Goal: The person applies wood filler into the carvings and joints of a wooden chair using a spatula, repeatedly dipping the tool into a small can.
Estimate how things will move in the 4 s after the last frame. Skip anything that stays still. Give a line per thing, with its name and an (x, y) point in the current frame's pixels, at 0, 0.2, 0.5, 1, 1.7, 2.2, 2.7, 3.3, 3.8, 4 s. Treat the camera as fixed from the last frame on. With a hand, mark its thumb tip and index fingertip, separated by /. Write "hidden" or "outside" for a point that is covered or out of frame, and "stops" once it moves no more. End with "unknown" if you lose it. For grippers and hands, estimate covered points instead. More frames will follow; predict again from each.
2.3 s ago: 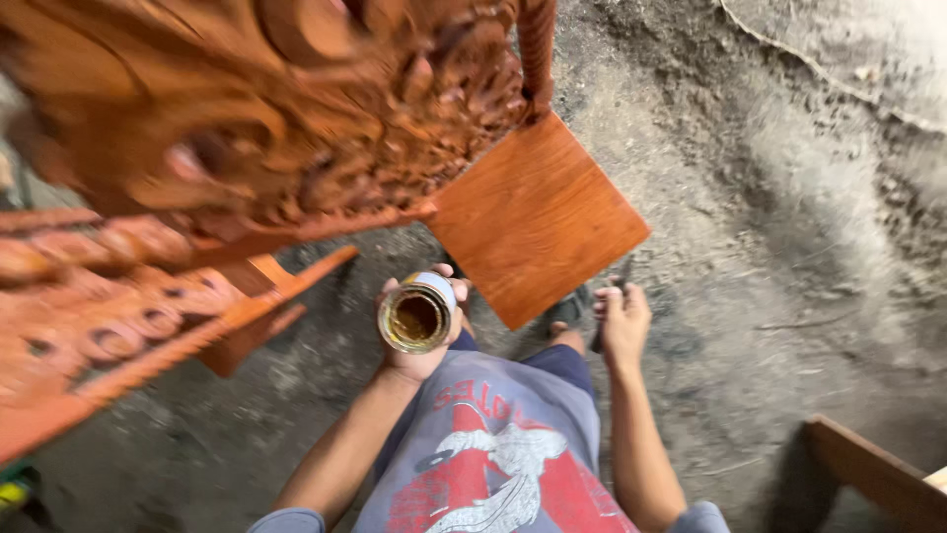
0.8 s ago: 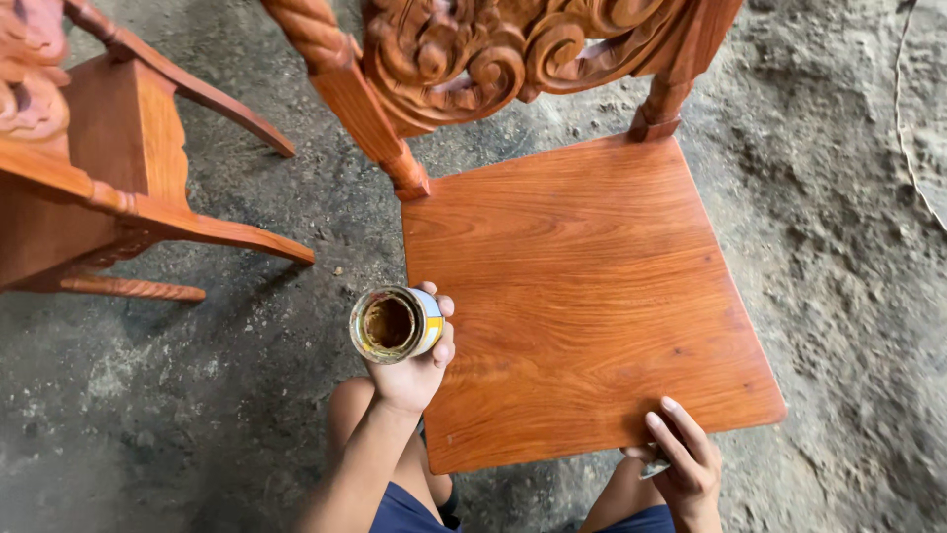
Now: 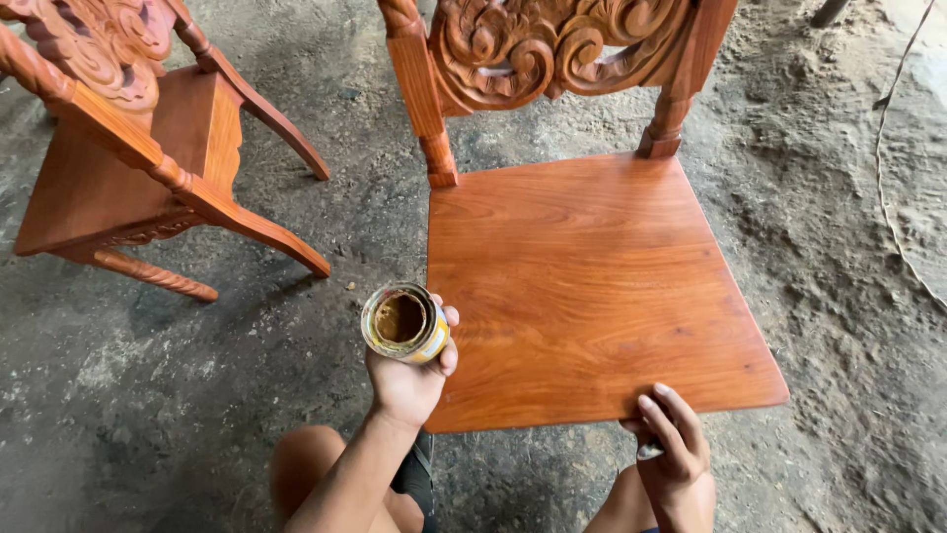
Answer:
small can of wood filler: (405, 324) (384, 304) (346, 282) (360, 224) (355, 197) (357, 190) (332, 179) (618, 183) (590, 181) (586, 183)
narrow metal spatula: (650, 449) (651, 407) (646, 336) (639, 264) (635, 221) (734, 217) (789, 185) (778, 254) (690, 314) (706, 300)
carved wooden chair: (589, 284) (588, 260) (574, 220) (568, 183) (566, 163) (563, 164) (554, 181) (554, 214) stops
left hand: (389, 310)/(431, 302) (366, 293)/(402, 277) (322, 270)/(362, 259) (332, 225)/(377, 205) (325, 198)/(369, 179) (321, 191)/(375, 177) (277, 197)/(351, 181) (588, 139)/(642, 154) (575, 139)/(621, 160) (571, 143)/(615, 162)
right hand: (646, 417)/(644, 400) (637, 373)/(646, 360) (626, 315)/(641, 294) (614, 255)/(633, 228) (608, 216)/(627, 189) (709, 203)/(702, 167) (752, 180)/(748, 170) (747, 239)/(748, 227) (683, 328)/(704, 313) (695, 313)/(716, 296)

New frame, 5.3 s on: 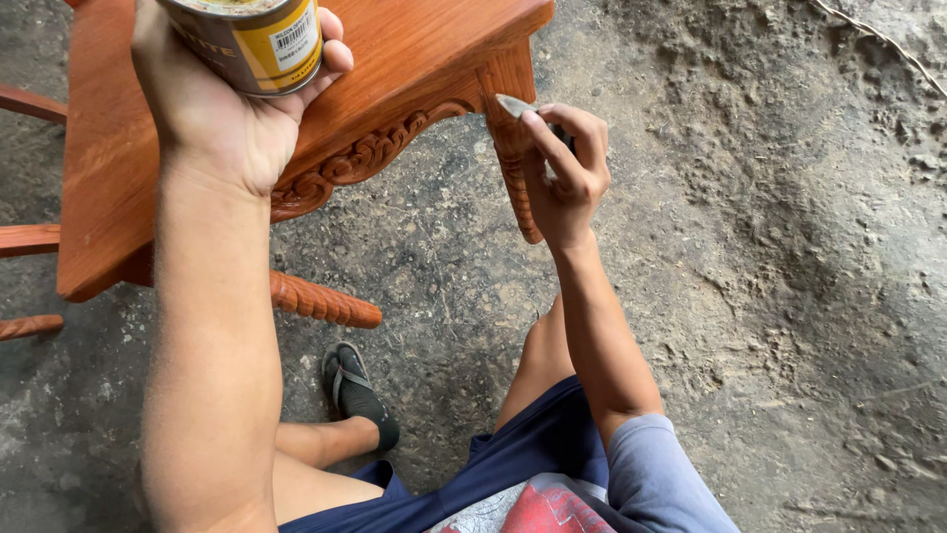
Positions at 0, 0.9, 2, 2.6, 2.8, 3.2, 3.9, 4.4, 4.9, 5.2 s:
small can of wood filler: (249, 37) (280, 21) outside outside (276, 3) (256, 18) (258, 23) stops
narrow metal spatula: (536, 118) (597, 53) outside (569, 109) (549, 99) (529, 80) (526, 81) stops
right hand: (530, 141)/(527, 115) (622, 60)/(607, 43) outside (577, 124)/(568, 99) (565, 121)/(552, 93) (545, 104)/(532, 76) (536, 108)/(525, 78) (537, 106)/(524, 76) (540, 109)/(528, 76) (539, 111)/(520, 80)

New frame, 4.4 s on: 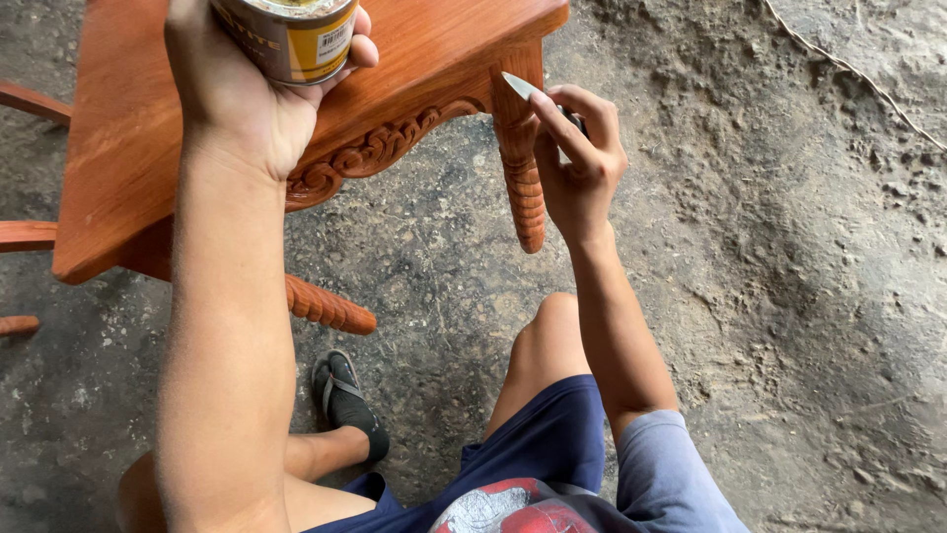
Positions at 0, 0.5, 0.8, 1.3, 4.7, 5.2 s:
right hand: (544, 124)/(536, 96) (547, 128)/(539, 96) (546, 129)/(531, 100) (538, 132)/(528, 103) (588, 106)/(556, 96) (577, 88)/(569, 101)

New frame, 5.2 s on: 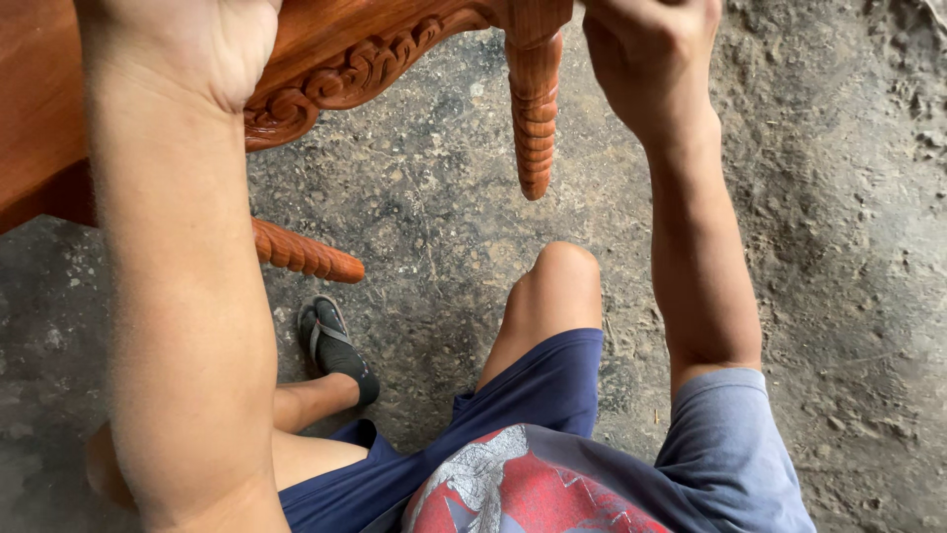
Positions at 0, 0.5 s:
right hand: outside/(595, 13) outside

